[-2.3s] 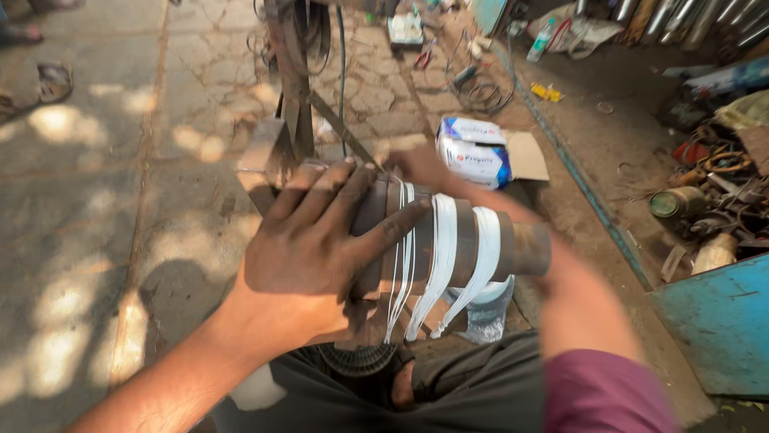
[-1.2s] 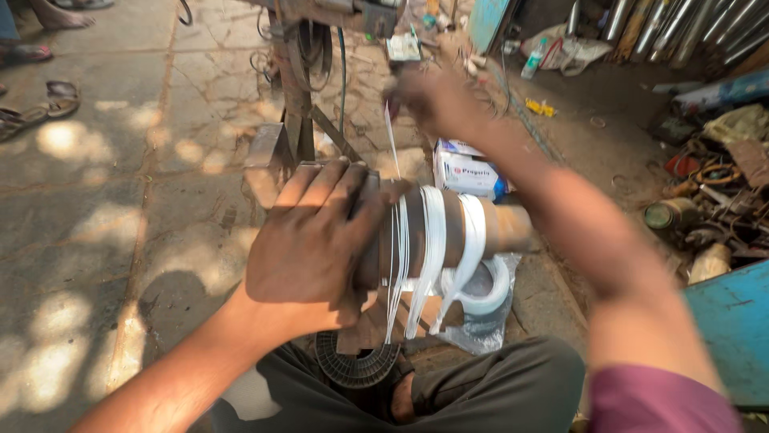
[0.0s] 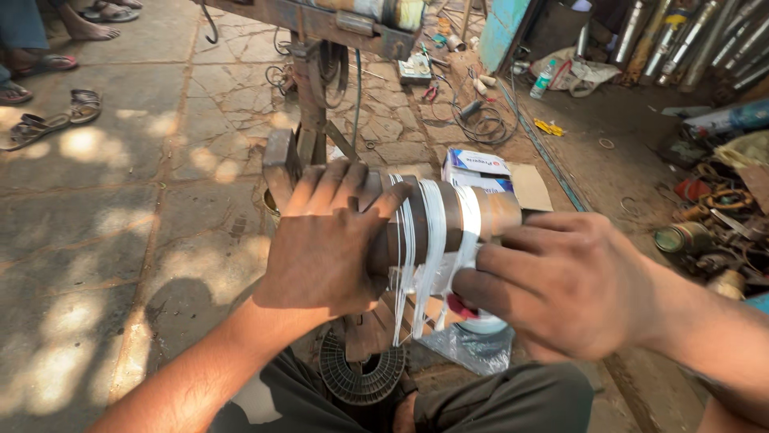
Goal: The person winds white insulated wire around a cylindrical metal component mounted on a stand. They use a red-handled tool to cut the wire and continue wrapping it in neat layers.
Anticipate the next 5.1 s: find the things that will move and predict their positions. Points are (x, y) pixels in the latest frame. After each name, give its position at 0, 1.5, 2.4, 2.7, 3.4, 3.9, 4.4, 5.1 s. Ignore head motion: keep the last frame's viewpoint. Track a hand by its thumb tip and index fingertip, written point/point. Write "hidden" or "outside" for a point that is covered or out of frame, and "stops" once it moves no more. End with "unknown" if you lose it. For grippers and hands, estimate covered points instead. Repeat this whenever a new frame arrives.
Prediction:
stepped metal winding form: (430, 221) (422, 197) (424, 207) (426, 242) (419, 193) (427, 222) (408, 199) (433, 222)
small red cloth pad: (461, 306) (421, 409) (422, 84) (446, 168) (501, 361) (401, 89) (405, 406) (407, 85)
white insulated wire: (408, 247) (402, 366) (408, 133) (392, 267) (442, 342) (393, 139) (394, 370) (396, 138)
left hand: (369, 265)/(394, 178) (358, 248)/(380, 170) (356, 250)/(378, 159) (371, 305)/(401, 210) (366, 238)/(390, 161) (355, 267)/(382, 177) (357, 247)/(373, 170) (369, 252)/(386, 168)
right hand: (467, 290)/(456, 274) (432, 415)/(429, 411) (450, 85)/(438, 72) (405, 270)/(393, 266) (500, 370)/(484, 361) (430, 102)/(405, 102) (417, 405)/(415, 402) (450, 102)/(435, 87)

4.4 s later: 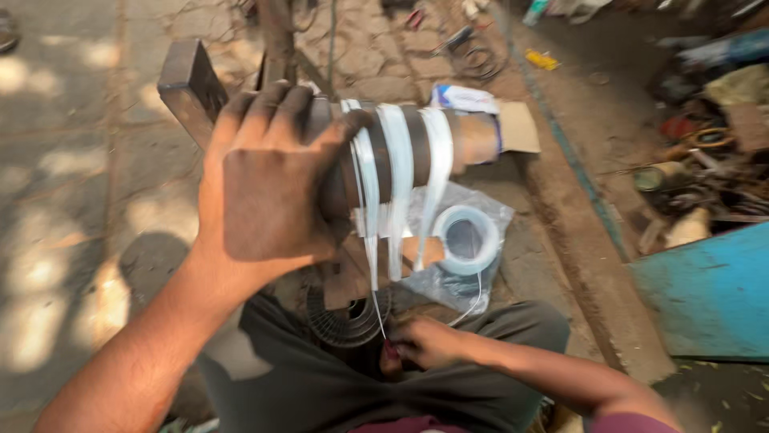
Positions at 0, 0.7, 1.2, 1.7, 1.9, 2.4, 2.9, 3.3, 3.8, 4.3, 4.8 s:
stepped metal winding form: (398, 147) (427, 174) (407, 162) (419, 147) (425, 155) (430, 205) (419, 138) (419, 143) (405, 163) (435, 181) (441, 194)
small red cloth pad: (390, 350) outside (387, 350) (509, 381) (488, 386) (451, 396) (426, 402) (521, 382) (378, 93) (404, 63) (459, 4)
white insulated wire: (380, 318) (382, 69) (378, 319) (445, 337) (398, 200) (386, 225) (399, 342) (449, 337) (371, 117) (397, 101) (427, 77)
left hand: (338, 203)/(355, 111) (353, 209)/(372, 109) (343, 220)/(367, 121) (355, 192)/(382, 99) (352, 197)/(380, 105) (362, 271)/(404, 170) (357, 186)/(384, 97) (352, 202)/(389, 111) (328, 224)/(370, 121) (359, 241)/(409, 150) (361, 263)/(421, 169)
right hand: (403, 349)/(400, 347) (449, 21)/outside (395, 346)/(393, 340) (545, 391)/(505, 354) (482, 197)/(465, 172) (395, 246)/(383, 243) (445, 400)/(433, 395) (558, 390)/(538, 341) (383, 84)/(364, 74) (437, 31)/(407, 25) outside

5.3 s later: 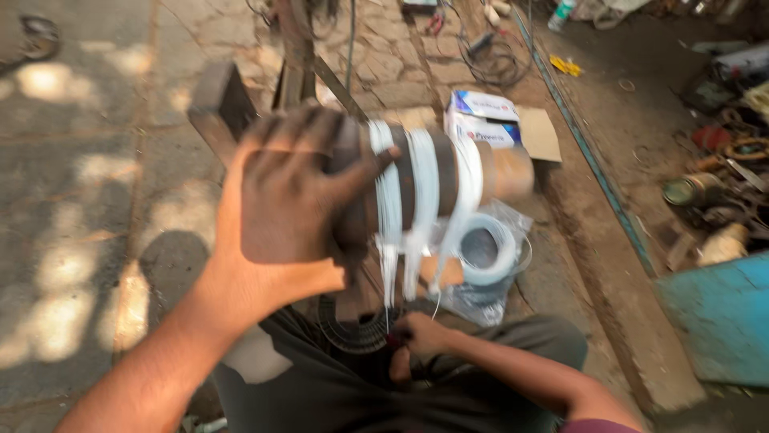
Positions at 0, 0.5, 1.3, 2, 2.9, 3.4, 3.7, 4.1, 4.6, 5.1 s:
stepped metal winding form: (422, 176) (423, 140) (416, 191) (418, 152) (412, 143) (436, 175) (437, 242) (400, 146) (429, 190) (415, 174)
small red cloth pad: (394, 340) (529, 430) (549, 367) (575, 289) (441, 385) (445, 65) (436, 250) (430, 368) (406, 65) (400, 86)
white insulated wire: (388, 318) (452, 365) (390, 219) (385, 213) (410, 333) (402, 178) (397, 241) (402, 327) (396, 110) (387, 261)
left hand: (365, 235)/(394, 148) (351, 189)/(390, 102) (352, 240)/(373, 152) (345, 197)/(370, 109) (348, 205)/(372, 109) (359, 211)/(381, 111) (372, 302)/(399, 199) (335, 205)/(358, 109) (343, 227)/(368, 132) (344, 242)/(372, 140)
right hand: (402, 347)/(401, 339) (551, 429)/(508, 402) (391, 278)/(381, 268) (601, 246)/(562, 229) (465, 389)/(455, 381) (502, 69)/(479, 63) (399, 203)/(382, 199) (454, 374)/(442, 366) (454, 70)/(434, 61) (395, 318)/(385, 304)

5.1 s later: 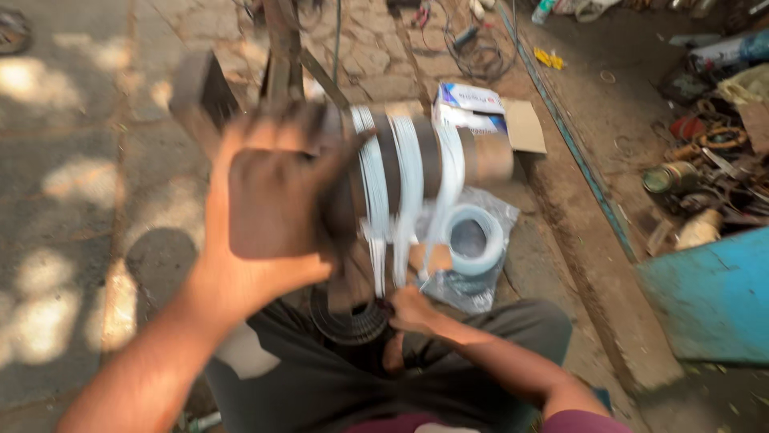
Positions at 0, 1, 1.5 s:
stepped metal winding form: (408, 162) (418, 180) (414, 145)
small red cloth pad: (393, 77) (382, 114) (442, 208)
white insulated wire: (379, 253) (383, 169) (387, 171)
left hand: (340, 230)/(367, 129) (340, 238)/(364, 137) (347, 192)/(348, 91)
right hand: (387, 308)/(378, 294) (386, 101)/(365, 92) (485, 181)/(470, 143)

